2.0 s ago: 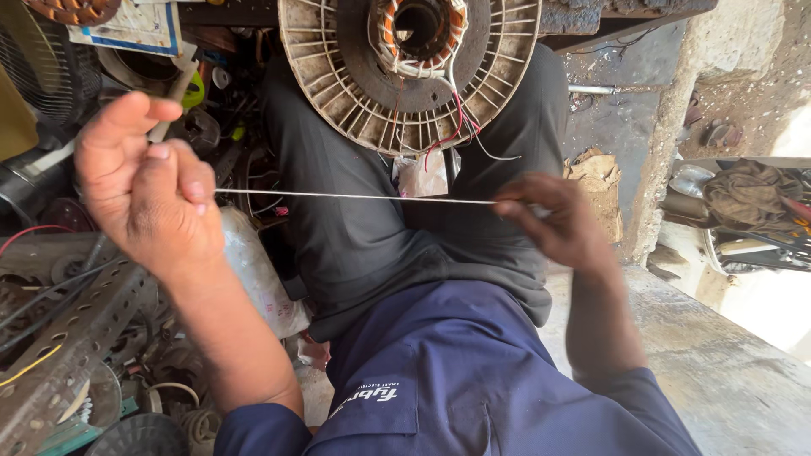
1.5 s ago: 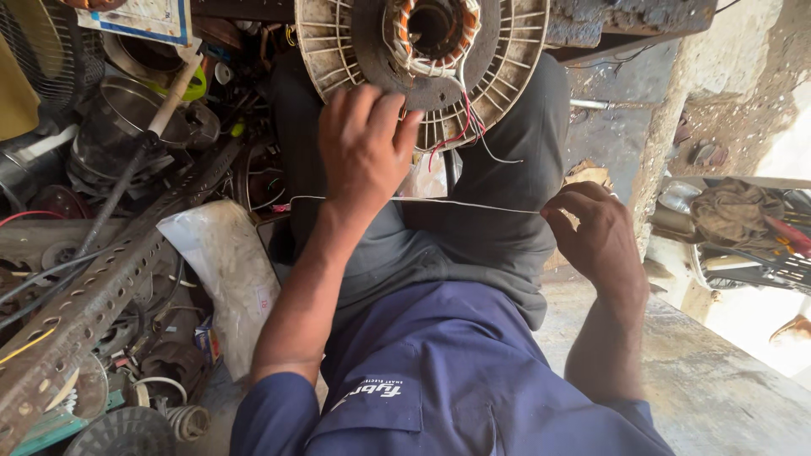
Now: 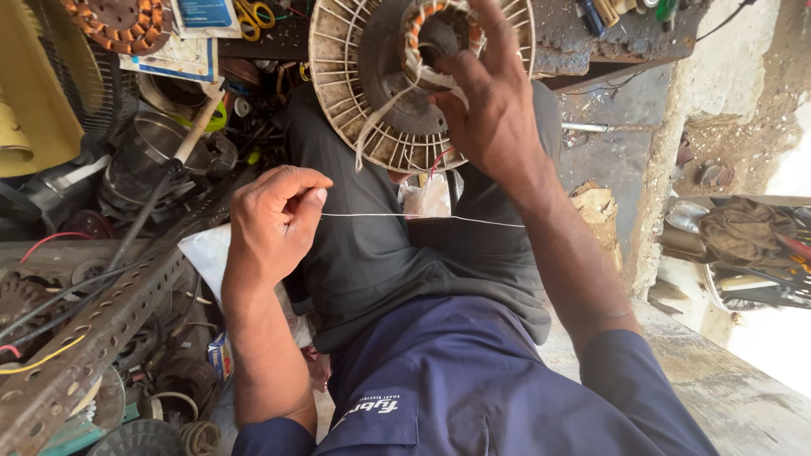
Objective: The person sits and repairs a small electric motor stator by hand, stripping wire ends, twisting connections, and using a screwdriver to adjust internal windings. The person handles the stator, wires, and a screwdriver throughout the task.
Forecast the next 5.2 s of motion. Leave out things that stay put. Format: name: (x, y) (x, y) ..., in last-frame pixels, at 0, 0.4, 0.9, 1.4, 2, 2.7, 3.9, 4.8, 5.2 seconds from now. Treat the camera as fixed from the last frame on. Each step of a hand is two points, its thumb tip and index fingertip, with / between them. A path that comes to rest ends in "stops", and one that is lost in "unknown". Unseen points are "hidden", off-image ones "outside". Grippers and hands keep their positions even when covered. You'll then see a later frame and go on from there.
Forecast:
copper-wound motor stator with lead wires: (444, 42) (439, 44) (438, 45) (438, 46) (438, 47) (445, 47) (475, 173) (482, 184) (485, 178)
left hand: (321, 186)/(323, 179) (362, 244)/(363, 238) (390, 148)/(380, 133) (377, 127)/(375, 131) (301, 189)/(289, 164) (427, 31)/outside (441, 159)/(448, 141) (458, 163)/(469, 134) (451, 170)/(464, 141)
right hand: (437, 99)/(448, 71) (423, 116)/(413, 87) (406, 207)/(396, 191) (500, 195)/(504, 173) (513, 168)/(520, 149) (499, 48)/(484, 28) (467, 157)/(460, 124) (453, 199)/(466, 141) (473, 166)/(462, 127)

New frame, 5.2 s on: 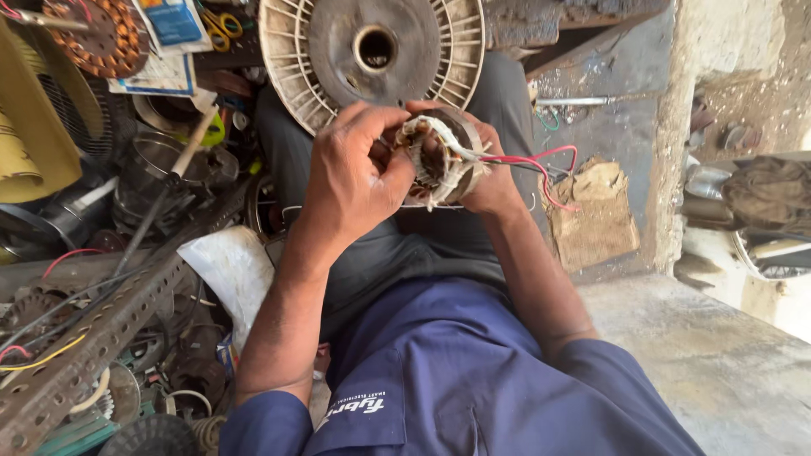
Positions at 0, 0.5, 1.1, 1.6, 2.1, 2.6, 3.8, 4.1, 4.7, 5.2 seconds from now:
copper-wound motor stator with lead wires: (438, 157) (439, 144) (551, 133) (601, 143) (586, 129) (428, 81) (393, 61) (395, 63) (397, 67) (405, 73)
blue-handled screwdriver: hidden hidden hidden hidden hidden (246, 87) (287, 68) (290, 63) (293, 41) (315, 59)
left hand: (396, 150)/(404, 121) (412, 131)/(413, 112) outside outside outside (179, 45)/(266, 74) (337, 49)/(313, 40) (341, 39)/(319, 33) (347, 32)/(333, 30) (365, 44)/(344, 40)
right hand: (424, 146)/(414, 110) (431, 134)/(418, 104) (573, 120)/(536, 75) (594, 129)/(592, 81) (583, 108)/(577, 64) (431, 58)/(399, 26) (394, 44)/(373, 9) (394, 44)/(375, 10) (393, 48)/(375, 14) (399, 56)/(382, 22)

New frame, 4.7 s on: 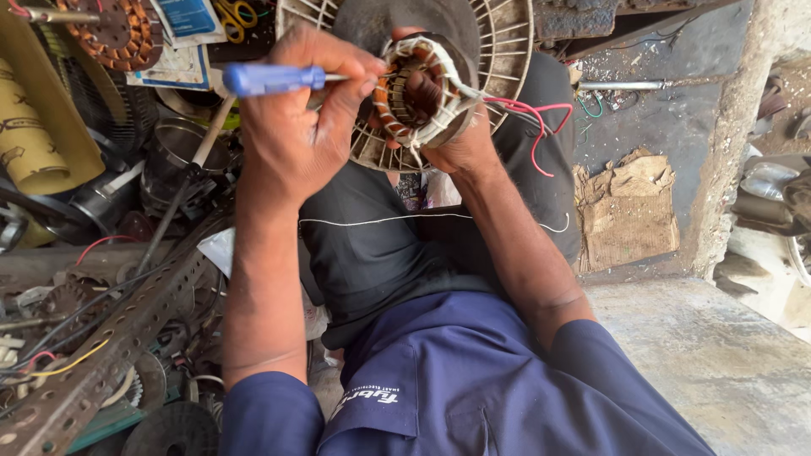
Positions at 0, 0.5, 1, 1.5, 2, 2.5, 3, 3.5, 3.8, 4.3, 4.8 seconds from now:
copper-wound motor stator with lead wires: (422, 89) (430, 94) (426, 92) (414, 96) (410, 95) (412, 94) (413, 95) (416, 96) (412, 102) (412, 97) (409, 104)
blue-handled screwdriver: (310, 79) (332, 99) (323, 93) (314, 145) (287, 126) (294, 126) (302, 131) (304, 107) (298, 114) (319, 114) (297, 142)
left hand: (367, 67)/(352, 67) (386, 81)/(364, 81) (372, 85)/(358, 85) (360, 100)/(342, 99) (346, 98)/(332, 96) (351, 99)/(338, 96) (356, 93)/(346, 95) (373, 84)/(357, 87) (380, 83)/(363, 91) (365, 97)/(356, 93) (351, 110)/(339, 106)
right hand: (418, 72)/(400, 31) (424, 80)/(407, 39) (420, 86)/(404, 43) (403, 88)/(392, 33) (402, 84)/(394, 30) (407, 83)/(398, 31) (403, 85)/(398, 33) (405, 87)/(401, 38) (404, 92)/(398, 42) (406, 88)/(398, 35) (401, 92)/(388, 44)

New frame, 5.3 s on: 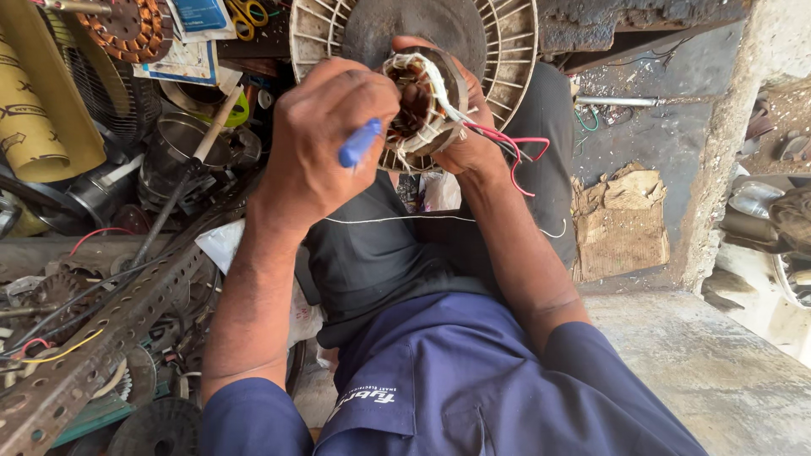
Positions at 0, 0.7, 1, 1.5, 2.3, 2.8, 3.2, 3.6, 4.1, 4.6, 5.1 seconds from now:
blue-handled screwdriver: (367, 134) (291, 122) (310, 133) (335, 142) (323, 153) (319, 161) (296, 145) (315, 148) (315, 130) (313, 115) (305, 120)
left hand: (397, 102)/(389, 103) (351, 105)/(336, 102) (356, 107)/(339, 105) (366, 112)/(358, 112) (367, 117)/(357, 119) (359, 127)/(350, 127) (346, 120)/(329, 118) (356, 119)/(341, 122) (357, 111)/(344, 108) (367, 99)/(353, 101) (351, 102)/(334, 103)
right hand: (424, 90)/(405, 43) (429, 104)/(406, 41) (408, 93)/(399, 35) (414, 92)/(402, 47) (433, 109)/(401, 52) (435, 126)/(407, 55) (406, 98)/(400, 43) (405, 96)/(399, 42) (419, 101)/(407, 44) (427, 87)/(408, 46) (408, 93)/(406, 50)

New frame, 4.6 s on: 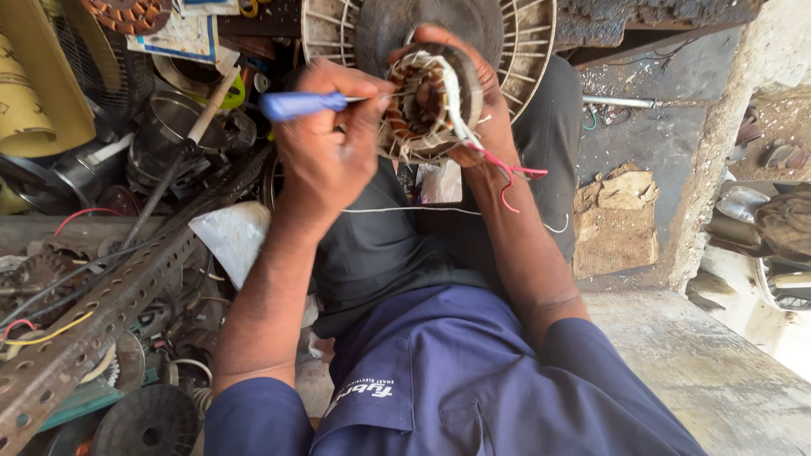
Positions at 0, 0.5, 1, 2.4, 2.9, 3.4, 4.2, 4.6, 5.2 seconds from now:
blue-handled screwdriver: (332, 103) (325, 108) (324, 132) (367, 102) (353, 110) (324, 124) (324, 95) (389, 136) (360, 123)
left hand: (390, 89)/(374, 90) (374, 91)/(357, 92) (376, 111)/(356, 107) (405, 86)/(384, 96) (395, 94)/(382, 96) (387, 105)/(364, 102) (393, 90)/(376, 86) (402, 107)/(398, 111) (405, 107)/(394, 107)
right hand: (448, 80)/(430, 36) (427, 86)/(427, 40) (423, 86)/(430, 42) (425, 88)/(429, 41) (444, 101)/(434, 40) (432, 88)/(429, 40) (434, 111)/(434, 41) (442, 111)/(431, 48) (442, 113)/(426, 46)

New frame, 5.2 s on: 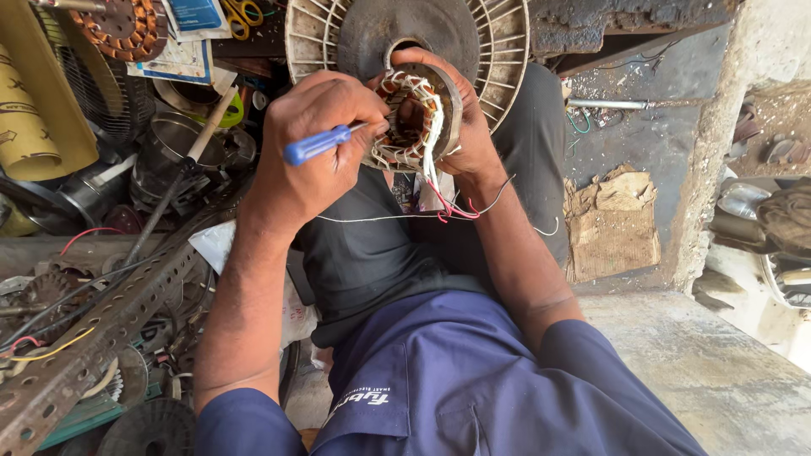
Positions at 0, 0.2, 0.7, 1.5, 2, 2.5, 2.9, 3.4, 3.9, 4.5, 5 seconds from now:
blue-handled screwdriver: (338, 136) (356, 135) (336, 116) (292, 140) (305, 147) (319, 149) (307, 131) (319, 131) (319, 102) (352, 120) (298, 140)
left hand: (381, 118)/(370, 119) (377, 109)/(371, 121) (367, 110)/(356, 116) (358, 118)/(337, 116) (362, 117)/(341, 121) (365, 113)/(349, 117) (366, 111)/(351, 112) (370, 110)/(356, 112) (377, 97)/(362, 97) (391, 104)/(372, 111) (368, 115)/(351, 112)
right hand: (421, 122)/(402, 59) (403, 115)/(400, 64) (401, 116)/(398, 62) (404, 106)/(407, 53) (405, 104)/(405, 46) (404, 126)/(408, 58) (405, 126)/(403, 57) (407, 129)/(400, 60) (407, 119)/(410, 56) (411, 116)/(401, 64) (417, 105)/(393, 66)

